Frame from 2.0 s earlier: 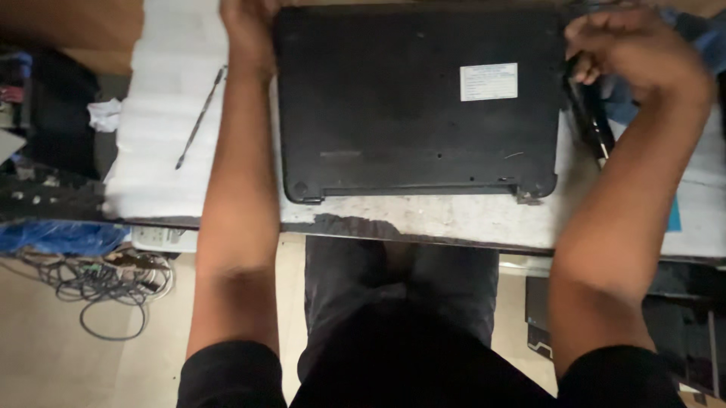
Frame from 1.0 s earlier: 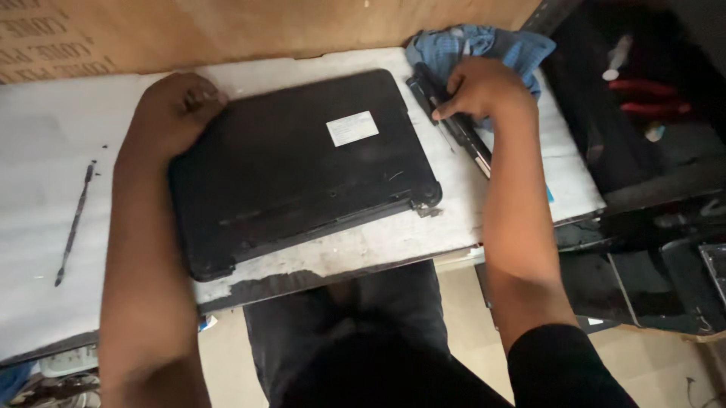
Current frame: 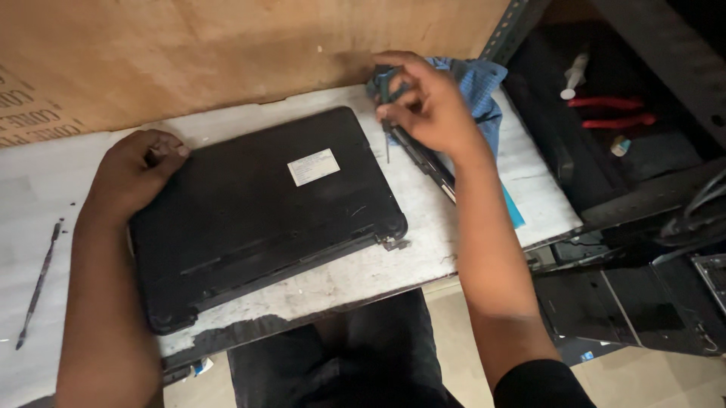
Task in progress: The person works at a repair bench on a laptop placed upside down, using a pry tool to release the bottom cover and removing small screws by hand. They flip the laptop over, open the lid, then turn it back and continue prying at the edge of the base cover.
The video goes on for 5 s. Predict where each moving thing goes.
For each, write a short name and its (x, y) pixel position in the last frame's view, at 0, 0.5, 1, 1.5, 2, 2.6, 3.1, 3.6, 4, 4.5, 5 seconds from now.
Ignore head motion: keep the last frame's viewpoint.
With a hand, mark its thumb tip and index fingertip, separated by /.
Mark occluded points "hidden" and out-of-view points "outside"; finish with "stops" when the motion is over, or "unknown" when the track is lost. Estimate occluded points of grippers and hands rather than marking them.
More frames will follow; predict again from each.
small dark-handled screwdriver: (385, 111) (377, 114) (385, 117) (380, 126) (377, 119) (374, 119) (375, 119) (370, 121) stops
left hand: (186, 155)/(175, 149) (185, 156)/(176, 149) (184, 156)/(176, 150) (182, 155)/(173, 150) (215, 160)/(210, 143) (384, 139)/(380, 128) (379, 135)/(374, 115) (381, 140)/(372, 128) (380, 139)/(363, 126) (370, 135)/(382, 119) (379, 137)/(375, 123)
right hand: (382, 114)/(377, 60) (372, 119)/(374, 74) (371, 126)/(384, 92) (370, 133)/(370, 109) (378, 106)/(369, 82) (376, 119)/(367, 92) (381, 116)/(371, 90) (381, 119)/(367, 97) (369, 119)/(361, 97) (376, 111)/(362, 96) (371, 119)/(355, 96)

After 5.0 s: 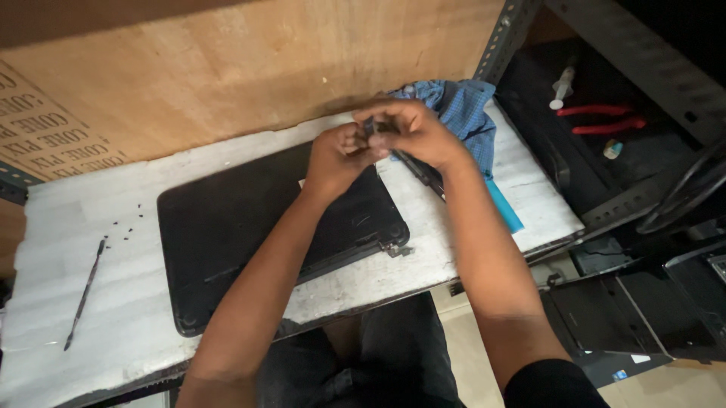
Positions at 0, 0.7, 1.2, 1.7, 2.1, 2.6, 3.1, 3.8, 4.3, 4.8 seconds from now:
small dark-handled screwdriver: (371, 136) (375, 133) (378, 135) (393, 119) (410, 103) (415, 102) (410, 108) hidden hidden hidden
tiny black screw: hidden hidden hidden (379, 163) (370, 153) (240, 202) (102, 254) stops
left hand: (382, 154)/(378, 142) (386, 153)/(378, 144) (370, 155)/(370, 137) (370, 173)/(374, 160) (368, 160)/(368, 159) (132, 239)/(121, 236) (92, 243)/(104, 230) (212, 259)/(197, 237) (194, 163)/(186, 172) (184, 154)/(184, 166)
right hand: (373, 137)/(358, 119) (371, 143)/(359, 121) (379, 127)/(367, 108) (404, 103)/(397, 77) (433, 90)/(435, 57) (427, 79)/(430, 55) (414, 85)/(415, 68) (348, 140)/(340, 128) (310, 154)/(310, 138) (198, 165)/(202, 161)

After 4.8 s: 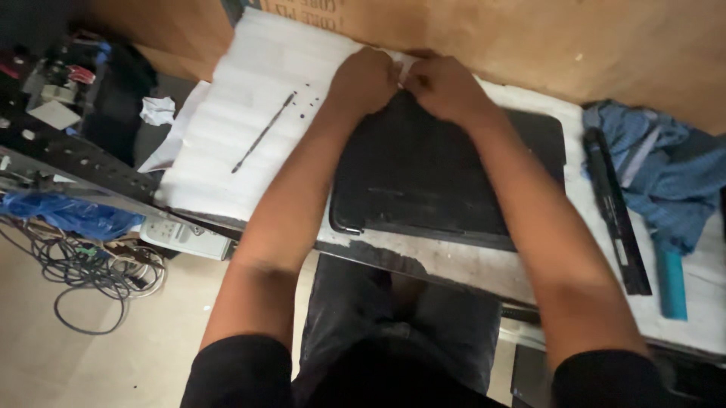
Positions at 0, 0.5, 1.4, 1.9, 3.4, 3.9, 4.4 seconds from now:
black laptop: (448, 172) (474, 156) (531, 304) (525, 326) (440, 333) (502, 335) (454, 338)
left hand: (400, 64)/(387, 74) (411, 33)/(400, 35) (326, 261)/(298, 219) (339, 293)/(293, 259) (327, 342)/(293, 323) (342, 340)/(349, 370) (345, 380)/(349, 401)
right hand: (412, 83)/(412, 80) (432, 46)/(437, 37) (438, 298)/(493, 284) (433, 326)/(485, 315) (595, 211)/(614, 187) (529, 184)/(524, 162) (297, 116)/(275, 115)

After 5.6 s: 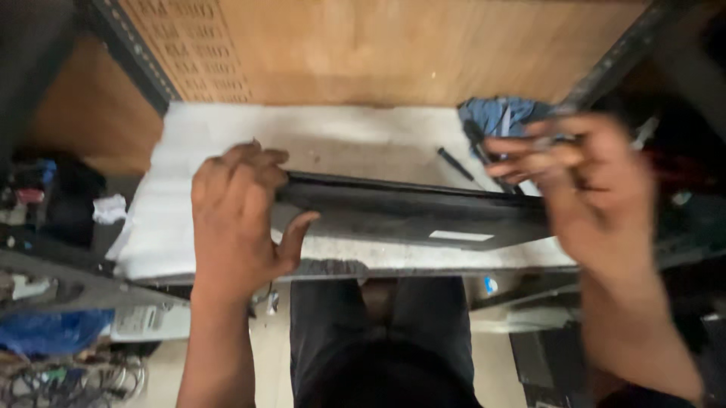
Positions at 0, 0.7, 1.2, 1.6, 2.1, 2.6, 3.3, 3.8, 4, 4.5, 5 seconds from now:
black laptop: (403, 213) (390, 210) (388, 209) (391, 208) (391, 203) (392, 204) (393, 206) (396, 201) (395, 203) (383, 203) (384, 203)
thin metal pry tool: (544, 143) (383, 88) (373, 79) (376, 75) (366, 73) (367, 77) (382, 109) (478, 129) (498, 124) (552, 119) (580, 132)
left hand: (318, 212)/(286, 177) (338, 216)/(304, 175) (338, 207)/(300, 164) (338, 207)/(302, 163) (336, 202)/(302, 157) (337, 204)/(305, 158) (337, 207)/(305, 162) (333, 203)/(300, 157) (332, 204)/(297, 159) (326, 199)/(292, 154) (325, 201)/(288, 155)
right hand: (543, 153)/(538, 130) (365, 142)/(362, 132) (365, 128)/(356, 121) (366, 123)/(356, 118) (360, 117)/(355, 116) (354, 136)/(352, 133) (361, 154)/(360, 146) (440, 153)/(440, 149) (444, 155)/(443, 152) (493, 160)/(488, 157) (522, 160)/(523, 159)

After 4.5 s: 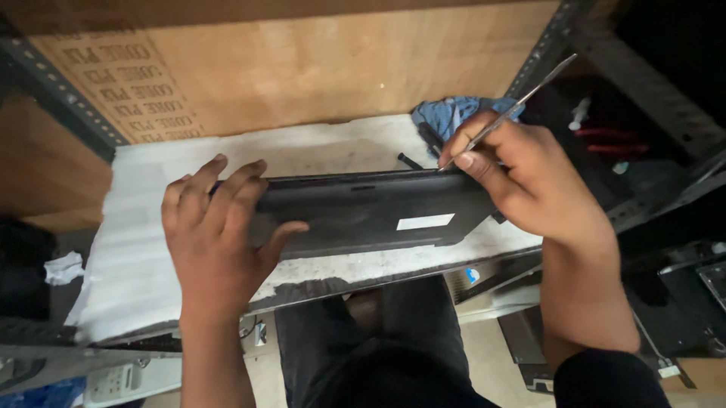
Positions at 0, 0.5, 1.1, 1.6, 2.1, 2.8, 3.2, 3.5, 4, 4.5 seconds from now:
black laptop: (361, 215) (361, 215) (361, 216) (362, 211) (357, 205) (361, 201) (363, 208) (362, 207) (366, 202) (372, 193)
thin metal pry tool: (507, 113) (533, 122) (530, 104) (594, 114) (576, 195) (523, 88) (428, 80) (412, 98) (440, 87) (248, 62)
left hand: (302, 220)/(260, 182) (301, 223)/(257, 183) (299, 225)/(255, 190) (298, 216)/(257, 175) (299, 209)/(258, 168) (357, 205)/(326, 157) (367, 212)/(341, 166) (368, 215)/(342, 169) (371, 206)/(348, 155) (373, 194)/(348, 139)
right hand: (459, 157)/(454, 156) (486, 154)/(486, 152) (511, 148)/(507, 144) (534, 151)/(539, 147) (538, 176)/(549, 177) (526, 134)/(505, 111) (433, 139)/(420, 125) (403, 154)/(403, 148) (411, 136)/(408, 126) (255, 105)/(251, 96)

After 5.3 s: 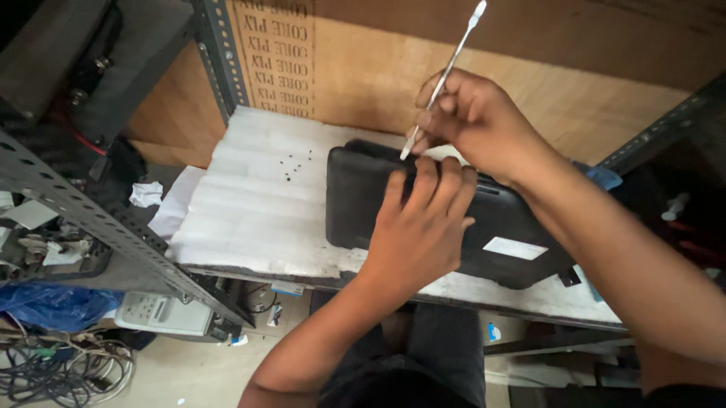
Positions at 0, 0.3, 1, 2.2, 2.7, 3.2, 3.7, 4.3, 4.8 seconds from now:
black laptop: (471, 219) (467, 232) (466, 225) (472, 221) (464, 219) (465, 221) (478, 198) (462, 203) (460, 291)
thin metal pry tool: (444, 79) (453, 108) (437, 98) (347, 64) (264, 118) (275, 172) (270, 230) (257, 236) hidden
left hand: (466, 220)/(463, 164) (462, 232)/(461, 190) (462, 231)/(460, 192) (463, 224)/(463, 177) (466, 225)/(463, 179) (464, 213)/(460, 177) (458, 200)/(459, 155) (465, 217)/(450, 148) (432, 285)/(435, 277)
right hand: (423, 119)/(422, 109) (430, 149)/(431, 140) (422, 146)/(423, 125) (334, 115)/(329, 93) (319, 148)/(288, 131) (287, 163)/(305, 159) (289, 218)/(294, 212) (288, 233)/(277, 222) (559, 256)/(555, 274)

